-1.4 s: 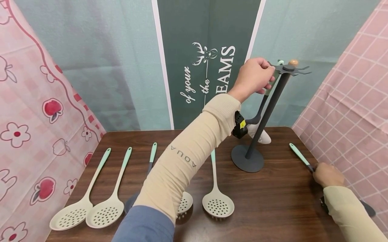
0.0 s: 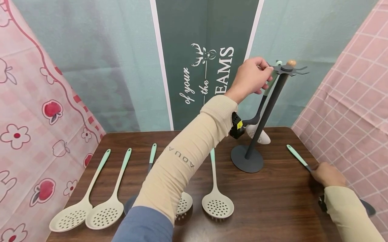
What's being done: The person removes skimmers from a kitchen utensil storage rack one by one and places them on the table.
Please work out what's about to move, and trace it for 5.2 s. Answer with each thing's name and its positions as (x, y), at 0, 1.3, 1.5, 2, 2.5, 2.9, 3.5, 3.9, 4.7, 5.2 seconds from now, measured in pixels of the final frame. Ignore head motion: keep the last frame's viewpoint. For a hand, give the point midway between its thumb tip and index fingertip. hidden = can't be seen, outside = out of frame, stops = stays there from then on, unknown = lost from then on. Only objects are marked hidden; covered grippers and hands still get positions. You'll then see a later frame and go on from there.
dark gray skimmer with mint handle: (320, 180) (311, 172) stops
white skimmer with wooden handle: (268, 114) (268, 114) (268, 114) (268, 114) (268, 114) (270, 109) (271, 109) (275, 109) (279, 110) (281, 108)
right hand: (321, 172) (297, 112) (297, 106) (290, 96) (280, 98) (277, 99) (277, 100) (281, 102) (285, 101) (288, 98)

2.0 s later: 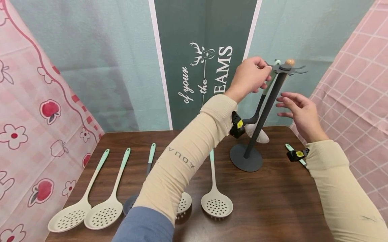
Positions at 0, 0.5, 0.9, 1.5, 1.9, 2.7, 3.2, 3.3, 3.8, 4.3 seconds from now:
white skimmer with wooden handle: (266, 114) (266, 114) (269, 108) (269, 108) (274, 108) (278, 109) (279, 107) (280, 107) (284, 110) (291, 116)
right hand: (288, 95) (279, 97) (276, 98) (275, 99) (280, 101) (284, 100) (286, 97) (287, 97) (292, 99) (298, 106)

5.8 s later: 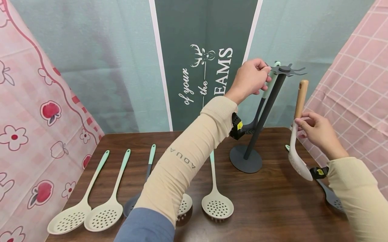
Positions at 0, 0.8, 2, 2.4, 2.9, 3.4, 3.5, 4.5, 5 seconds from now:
white skimmer with wooden handle: (295, 132) (301, 155) (299, 185) (298, 184) (298, 185) (297, 187) (297, 187) (296, 184) (296, 184)
right hand: (303, 120) (303, 136) (295, 167) stops

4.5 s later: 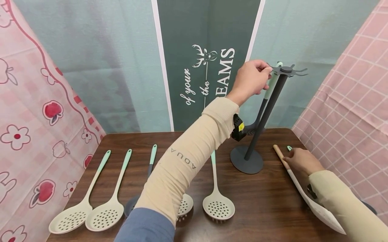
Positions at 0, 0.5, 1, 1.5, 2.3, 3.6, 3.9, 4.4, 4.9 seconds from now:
dark gray skimmer with mint handle: (263, 107) (263, 107) (263, 107) (263, 107) (264, 106) (279, 102) (281, 104) (285, 109) (285, 120)
right hand: (293, 160) (287, 134) (281, 110) (273, 102) (270, 101) (286, 96) (288, 97) (291, 101) (292, 107)

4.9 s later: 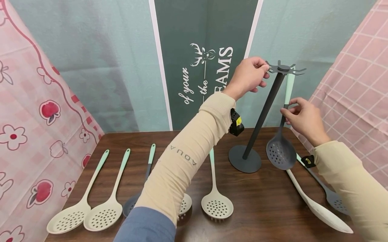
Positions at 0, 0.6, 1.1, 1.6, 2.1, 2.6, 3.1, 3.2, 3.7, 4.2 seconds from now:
dark gray skimmer with mint handle: (283, 120) (281, 137) (276, 157) (272, 172) (269, 181) (268, 183) stops
right hand: (291, 107) (284, 125) (277, 146) (274, 162) (270, 172) (268, 174) stops

